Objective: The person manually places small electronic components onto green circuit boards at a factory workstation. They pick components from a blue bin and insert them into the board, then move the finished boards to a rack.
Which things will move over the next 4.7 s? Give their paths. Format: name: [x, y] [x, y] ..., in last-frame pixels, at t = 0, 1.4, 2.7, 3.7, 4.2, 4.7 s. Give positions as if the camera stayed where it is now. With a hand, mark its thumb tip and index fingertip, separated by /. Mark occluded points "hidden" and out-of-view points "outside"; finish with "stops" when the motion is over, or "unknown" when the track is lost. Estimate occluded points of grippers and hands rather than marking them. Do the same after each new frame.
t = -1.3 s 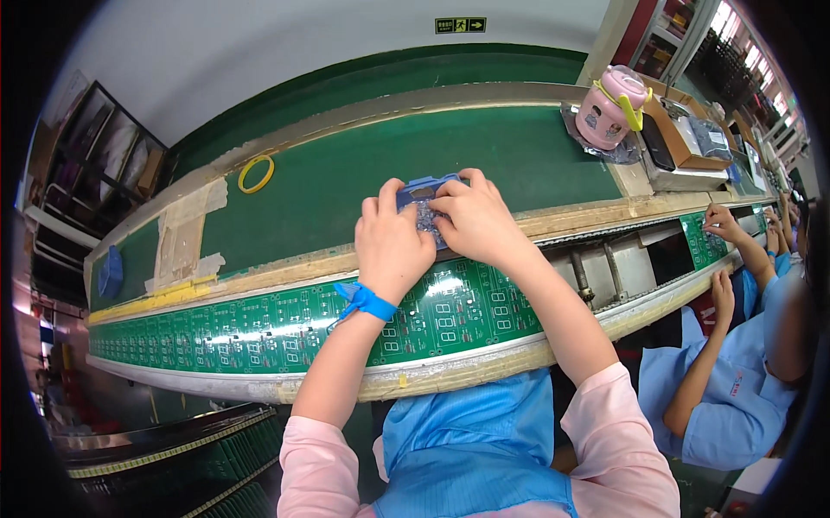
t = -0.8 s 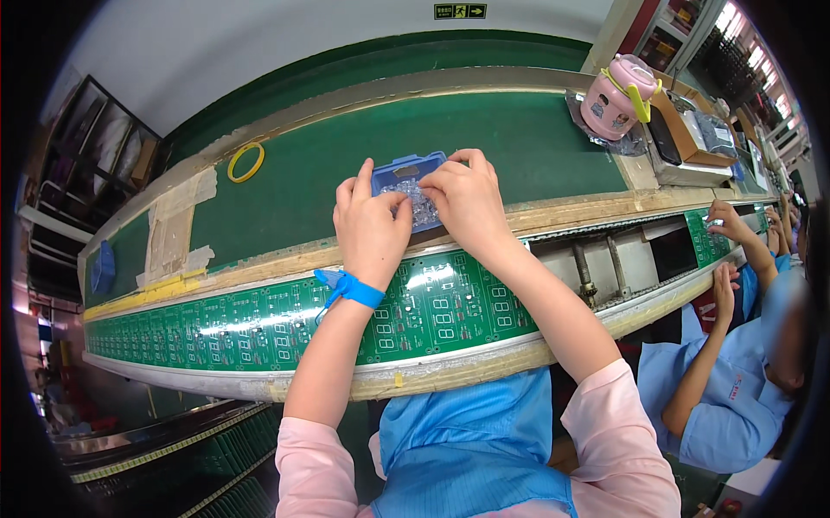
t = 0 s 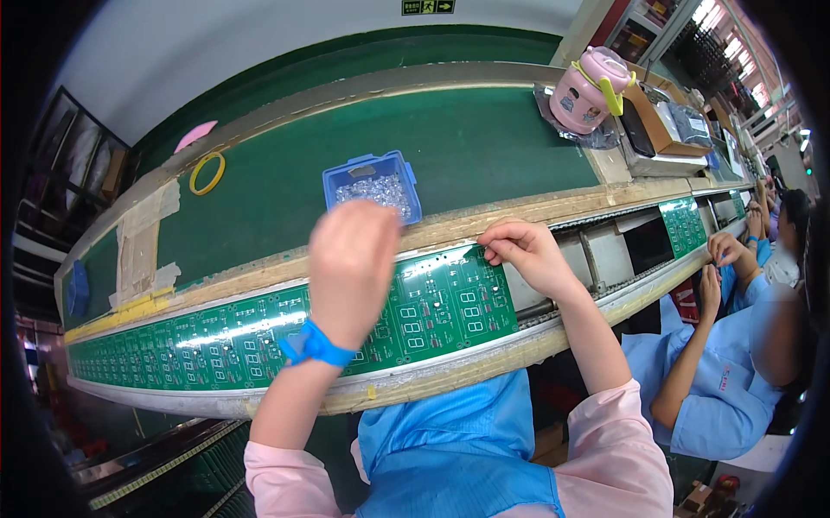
small clear LED: hidden hidden hidden [465, 242] [466, 240] [465, 267]
left hand: [393, 231]/[393, 218] [431, 294]/[446, 275] [435, 271]/[436, 262] [454, 265]/[470, 239] [455, 266]/[469, 238] [367, 210]/[370, 202]
right hand: [490, 243]/[477, 239] [484, 260]/[484, 251] [364, 204]/[367, 197] [467, 244]/[460, 241] [465, 240]/[458, 240] [471, 269]/[464, 260]

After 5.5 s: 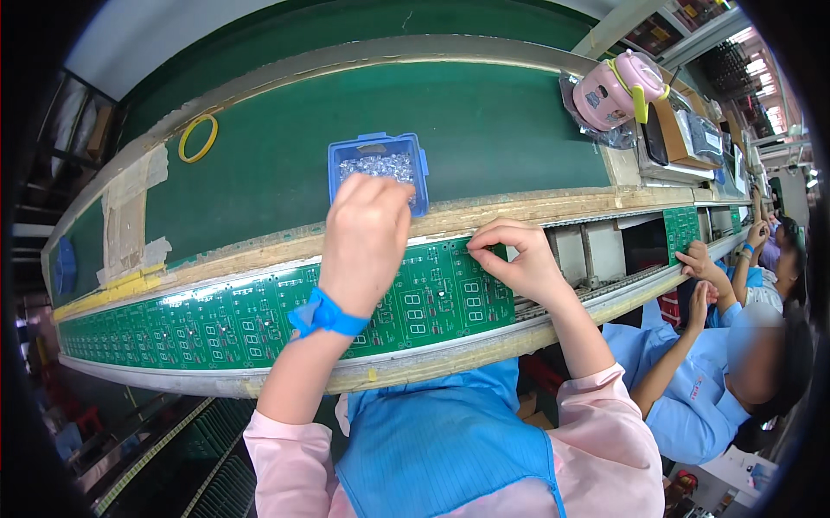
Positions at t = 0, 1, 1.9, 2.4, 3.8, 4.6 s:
left hand: [400, 204]/[408, 193] [435, 259]/[436, 248] [427, 263]/[429, 253] [426, 260]/[428, 253] [432, 260]/[434, 253] [444, 258]/[451, 239]
right hand: [476, 254]/[471, 247] [473, 254]/[470, 243] [420, 189]/[414, 178] [369, 189]/[373, 186] [486, 270]/[480, 264] [491, 265]/[482, 258]

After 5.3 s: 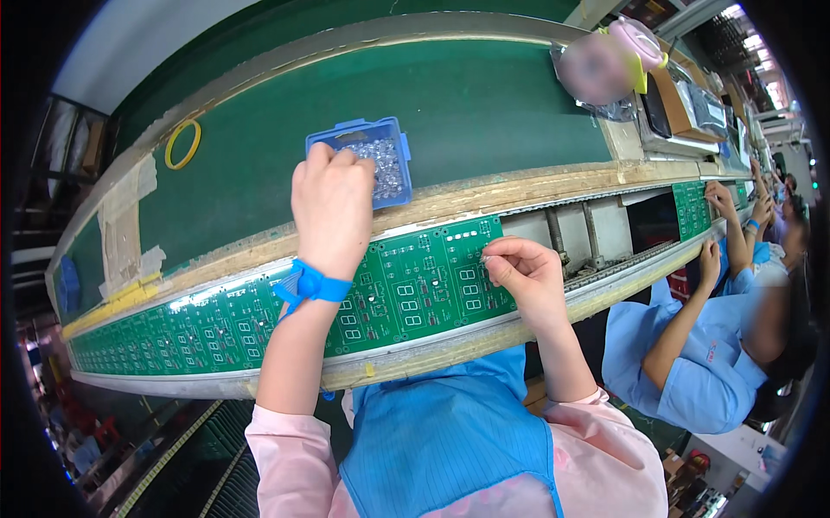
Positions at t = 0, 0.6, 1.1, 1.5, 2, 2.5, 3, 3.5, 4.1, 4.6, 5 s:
small clear LED: [484, 258] [475, 270] [481, 265] [468, 251] [463, 247] [453, 251] hidden hidden hidden hidden hidden
left hand: [363, 181]/[363, 168] [363, 177]/[368, 168] [367, 169]/[371, 157] [391, 252]/[394, 241] [393, 267]/[399, 258] [393, 264]/[397, 254] [388, 261]/[389, 255] [394, 255]/[396, 245] [398, 254]/[399, 240] [400, 253]/[402, 235] [344, 181]/[342, 164]
right hand: [487, 260]/[482, 249] [480, 274]/[478, 264] [481, 267]/[482, 259] [475, 254]/[475, 244] [470, 252]/[472, 243] [466, 260]/[470, 256] [439, 223]/[442, 209] [353, 182]/[356, 179] [349, 186]/[353, 183] [345, 186]/[347, 183] [370, 171]/[371, 168]

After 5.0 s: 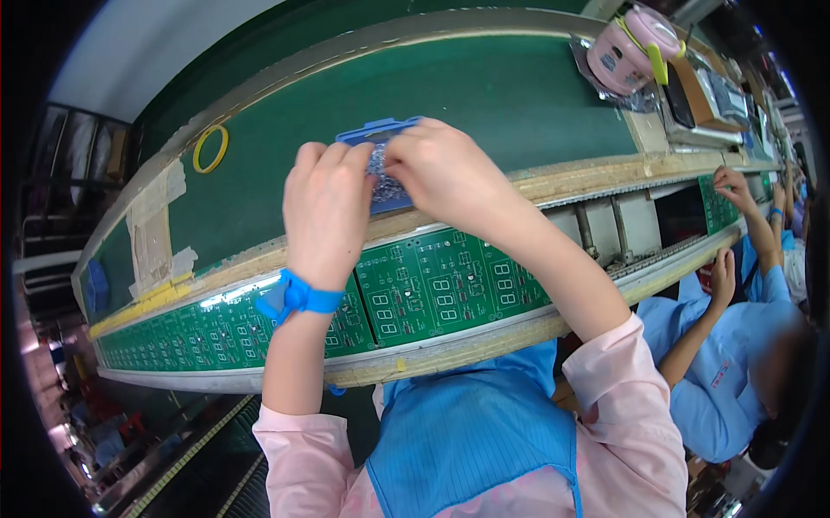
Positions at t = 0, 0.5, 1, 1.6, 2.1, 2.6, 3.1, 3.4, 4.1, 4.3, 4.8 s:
small clear LED: hidden hidden hidden hidden hidden [450, 271] [452, 280] [451, 278] [447, 242] [447, 242] hidden
left hand: [373, 180]/[371, 163] [382, 185]/[382, 182] [384, 184]/[386, 182] [383, 179]/[386, 178] [382, 177]/[383, 170] [380, 180]/[386, 168] [399, 231]/[408, 215] [409, 263]/[421, 247] [411, 257]/[416, 246] [411, 257]/[416, 245] [410, 257]/[409, 246]
right hand: [399, 170]/[400, 166] [424, 182]/[420, 178] [468, 237]/[457, 236] [421, 162]/[416, 160] [425, 196]/[421, 184] [458, 275]/[443, 263] [460, 287]/[447, 274] [462, 283]/[449, 272] [463, 247]/[442, 220] [464, 247]/[440, 214] [455, 249]/[427, 222]

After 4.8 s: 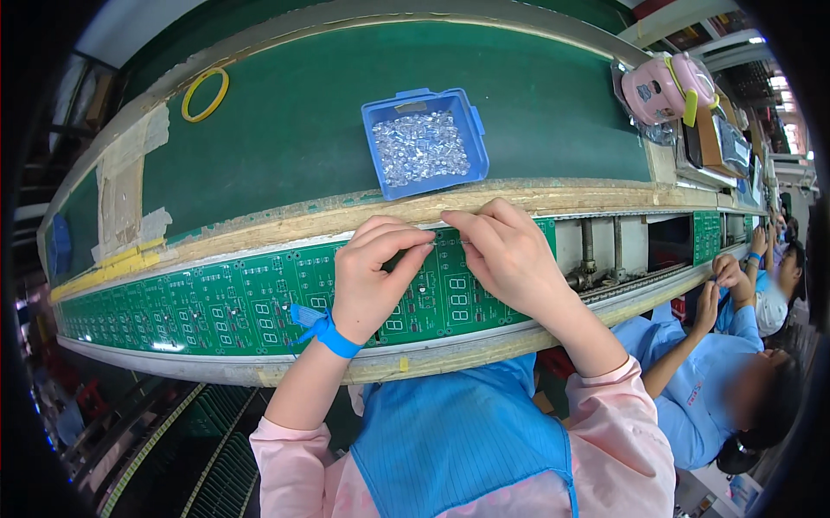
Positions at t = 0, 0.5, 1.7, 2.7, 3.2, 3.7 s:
left hand: [424, 250]/[427, 238] [420, 249]/[421, 239] [427, 249]/[434, 241] [388, 165]/[389, 151] [396, 153]/[399, 147] [409, 226]/[417, 211]
right hand: [473, 246]/[452, 215] [467, 247]/[449, 203] [413, 163]/[417, 161] [470, 234]/[459, 222] [470, 248]/[462, 241] [463, 246]/[456, 237]

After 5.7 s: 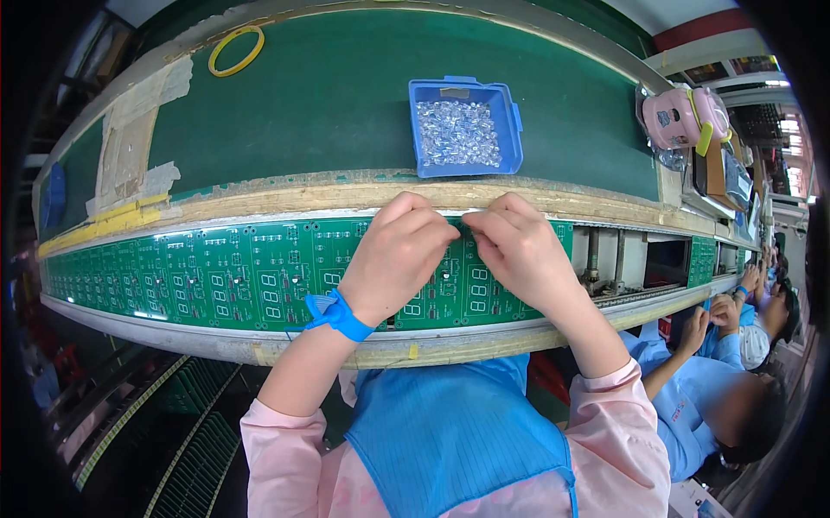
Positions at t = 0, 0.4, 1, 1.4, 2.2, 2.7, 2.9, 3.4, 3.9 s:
left hand: [443, 244]/[452, 234] [443, 242]/[446, 232] [450, 251]/[459, 221] [447, 252]/[458, 222] [459, 253]/[466, 217] [448, 257]/[445, 216] [450, 260]/[445, 216] [460, 261]/[459, 211] [460, 260]/[459, 207]
right hand: [486, 240]/[474, 221] [485, 241]/[475, 227] [480, 242]/[475, 225] [478, 240]/[470, 222] [478, 242]/[475, 223] [487, 241]/[479, 219] [490, 237]/[483, 219] [495, 234]/[496, 225] [499, 236]/[497, 222]

